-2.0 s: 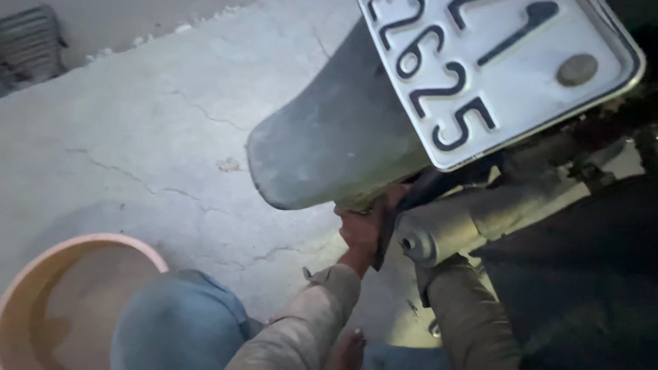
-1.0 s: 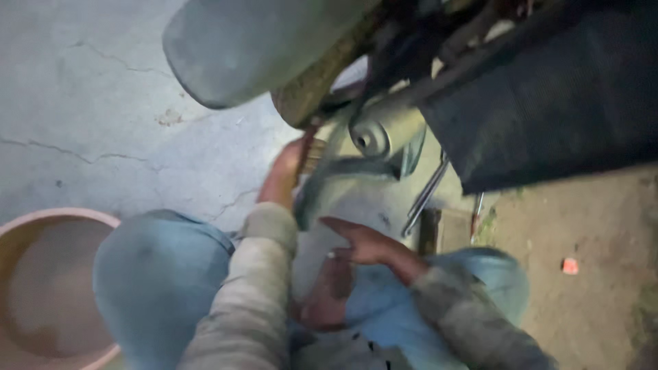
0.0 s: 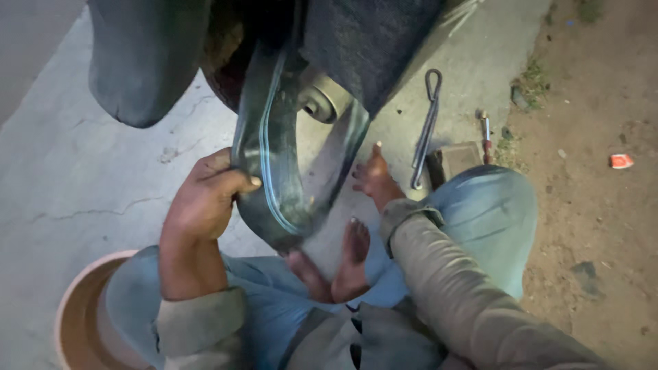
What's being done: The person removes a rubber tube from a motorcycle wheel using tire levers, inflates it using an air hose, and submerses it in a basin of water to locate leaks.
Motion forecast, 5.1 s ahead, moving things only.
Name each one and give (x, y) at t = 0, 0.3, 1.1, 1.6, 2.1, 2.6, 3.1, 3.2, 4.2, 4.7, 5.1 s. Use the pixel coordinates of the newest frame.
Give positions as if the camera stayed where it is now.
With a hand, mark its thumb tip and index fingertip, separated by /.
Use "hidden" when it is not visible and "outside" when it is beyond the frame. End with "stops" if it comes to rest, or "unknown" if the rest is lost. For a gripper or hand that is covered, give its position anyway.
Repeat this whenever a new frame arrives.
black rubber inner tube: (269, 175) (242, 177) (225, 173) (218, 164) (230, 149) (252, 137) (261, 138) (261, 139) (265, 141) stops
small metal valve key: (390, 175) (390, 175) hidden hidden hidden (331, 163) (333, 160) (333, 160) (363, 150) (354, 156) (351, 157)
left hand: (246, 182)/(257, 168) (221, 178)/(227, 167) (268, 204)/(261, 195) (263, 202)/(255, 195) (309, 171)/(302, 154) (331, 171)/(323, 154) (338, 171)/(332, 158) (338, 172)/(332, 158) (338, 167)/(337, 157) (338, 164)/(340, 163) (338, 164)/(340, 165)
right hand: (361, 139)/(351, 154) (340, 168)/(341, 169) (383, 181)/(387, 178) (392, 185)/(395, 186) (392, 152)/(396, 150) (340, 155)/(338, 153) (338, 153)/(336, 153) (337, 155)/(335, 154) (364, 156)/(361, 133) (362, 152)/(360, 147) (360, 153)/(358, 150)

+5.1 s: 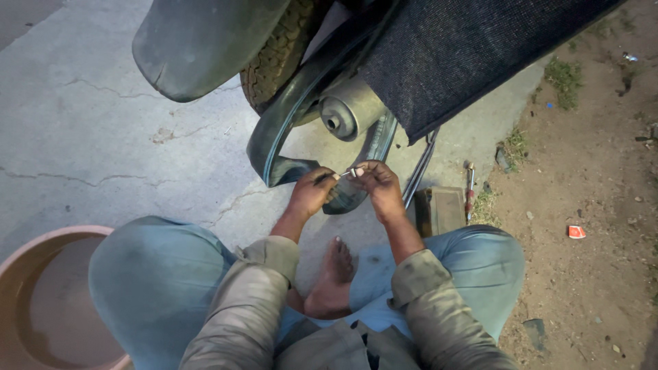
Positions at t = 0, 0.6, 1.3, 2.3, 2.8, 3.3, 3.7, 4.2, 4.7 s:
black rubber inner tube: (272, 142) (273, 143) (271, 142) (273, 141) (274, 145) (283, 151) (240, 139) (232, 141) (233, 173)
small metal valve key: (352, 173) (348, 179) (346, 183) (346, 180) (343, 183) (352, 188) (374, 188) (397, 189) (397, 189)
yellow air hose with metal nozzle: (470, 196) (470, 196) (470, 196) (470, 196) (470, 196) (470, 196) (470, 196) (467, 207) (464, 215)
left hand: (336, 177)/(337, 179) (337, 183)/(337, 184) (335, 183)/(333, 184) (334, 183)/(332, 182) (335, 189)/(335, 181) (333, 188)/(335, 187) (313, 183)/(307, 177) (306, 182)/(301, 177) (289, 193)/(286, 190)
right hand: (360, 171)/(358, 168) (356, 177)/(361, 178) (353, 181)/(352, 178) (352, 179)/(355, 178) (352, 176)/(352, 188) (353, 181)/(355, 192) (382, 199)/(384, 207) (469, 143)/(472, 151) (443, 270)/(441, 280)

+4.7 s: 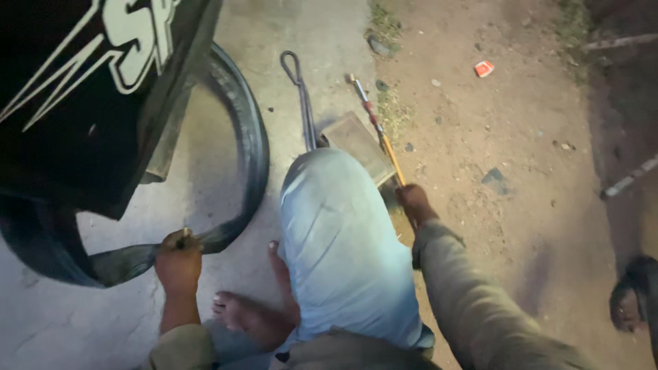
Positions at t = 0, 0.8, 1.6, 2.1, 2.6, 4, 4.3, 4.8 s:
black rubber inner tube: (113, 265) (94, 229) (88, 205) (83, 206) (96, 201) (30, 186) (7, 118) (29, 116)
yellow air hose with metal nozzle: (376, 125) (379, 71) (247, 150) (243, 145) (239, 139) hidden hidden hidden
left hand: (191, 236)/(188, 233) (183, 223)/(181, 212) (193, 200)/(182, 209) (178, 199)/(176, 209) (183, 192)/(182, 206) (87, 214)/outside (80, 168)/outside (89, 154)/outside
right hand: (388, 188)/(393, 196) (424, 115)/(430, 123) (315, 108)/(322, 98) unknown

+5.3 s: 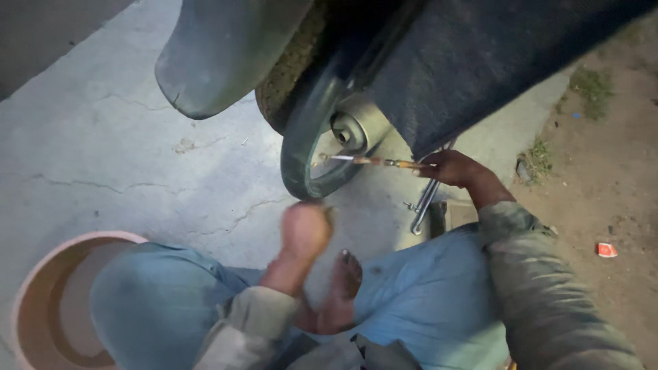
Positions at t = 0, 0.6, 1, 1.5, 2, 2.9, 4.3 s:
black rubber inner tube: (302, 144) (302, 144) (302, 144) (284, 136) (279, 136) (295, 142) (290, 142)
yellow air hose with metal nozzle: (380, 161) (409, 163) (385, 152) (366, 160) (357, 159) (371, 157) (364, 159)
left hand: (333, 206)/(323, 204) (400, 167)/(387, 163) (353, 194)/(338, 191) (316, 203)/(292, 159) (312, 192)/(289, 169) (328, 175)/(306, 172) (318, 174)/(301, 172)
right hand: (412, 174)/(419, 165) (430, 157)/(425, 167) (415, 131)/(402, 127) (400, 136)/(386, 132) (379, 140)/(374, 140) (402, 136)/(389, 141) (396, 139)/(382, 146)

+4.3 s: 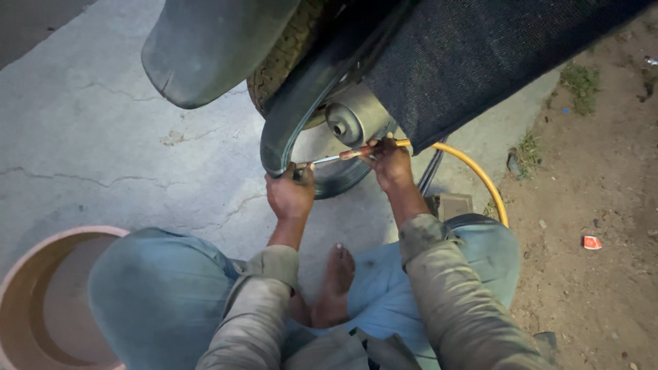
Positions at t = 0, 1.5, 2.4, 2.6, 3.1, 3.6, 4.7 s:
black rubber inner tube: (283, 134) (279, 136) (277, 138) (277, 138) (278, 139) (296, 156) (327, 113)
yellow air hose with metal nozzle: (358, 152) (357, 155) (356, 154) (356, 154) (373, 152) (499, 172) hidden
left hand: (311, 167)/(293, 165) (311, 170)/(292, 166) (310, 171)/(291, 168) (309, 171)/(291, 169) (306, 180)/(294, 164) (317, 223)/(309, 214) (318, 143)/(277, 100)
right hand: (390, 133)/(375, 140) (387, 135)/(373, 141) (386, 134)/(373, 141) (384, 135)/(372, 141) (407, 130)/(395, 131) (520, 185)/(522, 187) (438, 93)/(433, 94)

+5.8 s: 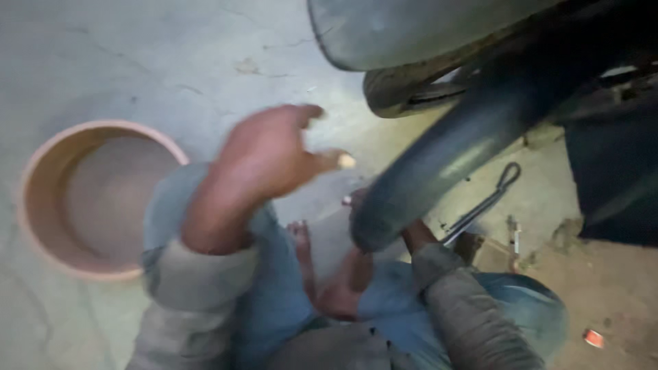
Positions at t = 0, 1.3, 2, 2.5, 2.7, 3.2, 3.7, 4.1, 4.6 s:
black rubber inner tube: (427, 175) (397, 165) (397, 165) (397, 165) (397, 165) (397, 165) (397, 165) (436, 224) (360, 205)
pink plastic basin: (105, 200) (115, 202) (179, 182) (283, 163) (308, 173) (352, 204) (365, 207) (386, 216) (386, 216)
left hand: (339, 159)/(312, 110) (37, 230)/(44, 227) (100, 176)/(106, 183) (234, 114)/(240, 119) (277, 121)/(276, 127) (333, 149)/(332, 153) (339, 155)/(338, 154) (447, 76)/(434, 81) (459, 40)/(450, 21)
right hand: (355, 198)/(352, 196) (191, 204)/(185, 185) (240, 210)/(246, 193) (305, 220)/(311, 216) (325, 232)/(325, 233) (371, 257)/(379, 251) (382, 253)/(401, 246) (391, 270)/(447, 251) (334, 241)/(372, 211)

